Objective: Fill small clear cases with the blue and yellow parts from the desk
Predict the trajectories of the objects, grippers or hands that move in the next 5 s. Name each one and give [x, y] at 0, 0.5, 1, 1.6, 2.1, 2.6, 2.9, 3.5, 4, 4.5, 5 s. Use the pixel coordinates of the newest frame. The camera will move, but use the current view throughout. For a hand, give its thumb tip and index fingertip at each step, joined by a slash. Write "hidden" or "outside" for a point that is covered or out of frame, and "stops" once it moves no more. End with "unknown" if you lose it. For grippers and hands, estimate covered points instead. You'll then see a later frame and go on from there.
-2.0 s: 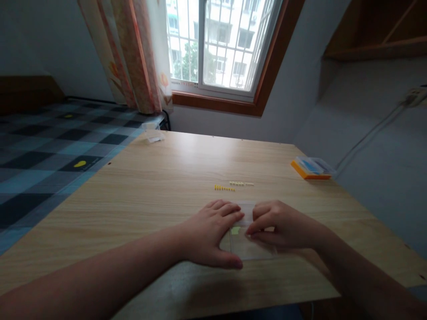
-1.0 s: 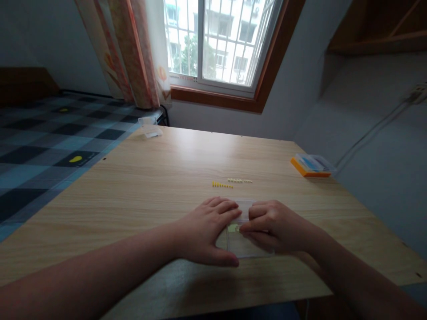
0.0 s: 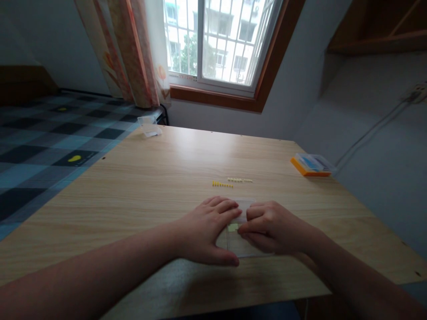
small pale yellow part: [229, 180] [229, 180] [229, 180] [227, 177] [263, 207] [245, 232] [246, 235] [247, 234] [242, 227] stops
right hand: [248, 235]/[246, 241] [248, 230]/[242, 234] [243, 178]/[239, 179] [229, 175]/[227, 176] [265, 210]/[260, 209] [253, 236]/[252, 240] [255, 233]/[250, 240] [254, 237]/[258, 244] [251, 233]/[248, 238] [249, 233]/[250, 238] [248, 232]/[255, 238]

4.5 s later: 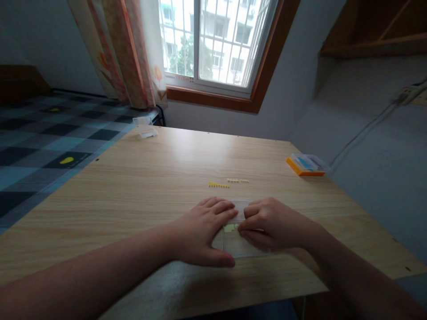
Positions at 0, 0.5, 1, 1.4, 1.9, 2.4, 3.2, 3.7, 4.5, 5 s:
small pale yellow part: [228, 180] [228, 180] [228, 180] [228, 180] [228, 179] [226, 179] [239, 237] [241, 235] [236, 229] [237, 229]
right hand: [245, 233]/[246, 239] [244, 232]/[251, 239] [246, 228]/[248, 234] [249, 181]/[245, 181] [230, 178]/[228, 178] [229, 180]/[228, 179] [246, 241]/[244, 247] [251, 237]/[246, 244] [246, 234]/[244, 239] [247, 234]/[244, 239]

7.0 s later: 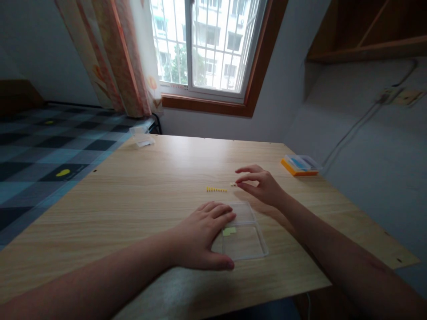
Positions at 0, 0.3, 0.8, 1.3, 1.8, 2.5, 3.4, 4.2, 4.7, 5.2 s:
small pale yellow part: [236, 182] [244, 234] [245, 237] [242, 232] [239, 230] stops
small pale yellow part: [232, 185] [232, 185] [232, 185] [232, 185] [232, 185] [232, 185] [232, 185] [234, 190] [240, 193] [243, 194]
right hand: [238, 185]/[236, 186] [250, 233]/[246, 240] [250, 235]/[247, 243] [252, 233]/[245, 240] [253, 234]/[243, 243] [251, 233]/[243, 239] [252, 187]/[245, 188] [240, 190]/[233, 188] [245, 193]/[240, 194] [244, 194]/[243, 195]

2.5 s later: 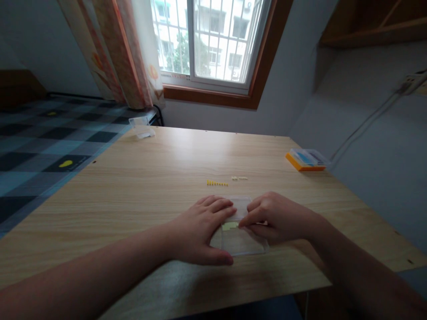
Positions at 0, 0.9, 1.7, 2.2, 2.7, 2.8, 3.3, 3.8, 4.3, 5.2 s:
small pale yellow part: [233, 179] [233, 179] [235, 184] [241, 188] [244, 188] [245, 187] [246, 234] [244, 229] [240, 223] [240, 223]
right hand: [251, 228]/[243, 234] [254, 182]/[247, 182] [241, 184]/[234, 182] [246, 188]/[241, 188] [245, 189]/[244, 190] [247, 187]/[245, 189] [250, 233]/[246, 238] [255, 231]/[250, 239] [250, 228]/[251, 236] [251, 226]/[248, 233]

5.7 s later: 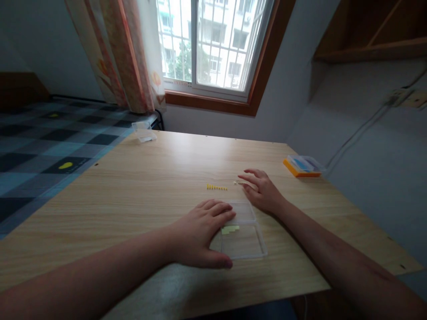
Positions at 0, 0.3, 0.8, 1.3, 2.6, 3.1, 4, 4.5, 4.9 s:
small pale yellow part: [235, 182] [237, 187] [242, 196] [245, 196] [240, 234] [239, 233] stops
right hand: [245, 185]/[238, 177] [241, 188]/[237, 186] [245, 196]/[242, 199] [248, 197]/[246, 198] [251, 236]/[248, 242] [252, 237]/[252, 245] [248, 236]/[247, 243] [247, 235]/[249, 243] [248, 240]/[246, 248]

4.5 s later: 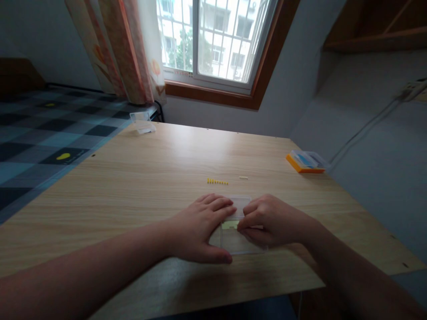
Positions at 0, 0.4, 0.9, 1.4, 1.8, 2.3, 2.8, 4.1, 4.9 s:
small flat pale yellow part: [242, 178] [242, 178] [242, 178] [242, 178] [242, 178] [240, 180] [240, 181] [231, 238] [232, 236]
right hand: [247, 231]/[249, 238] [248, 235]/[245, 243] [247, 234]/[245, 241] [250, 214]/[246, 219] [251, 174]/[246, 170] [243, 180]/[239, 179] [243, 182]/[240, 181] [234, 241]/[238, 247] [240, 234]/[242, 242]

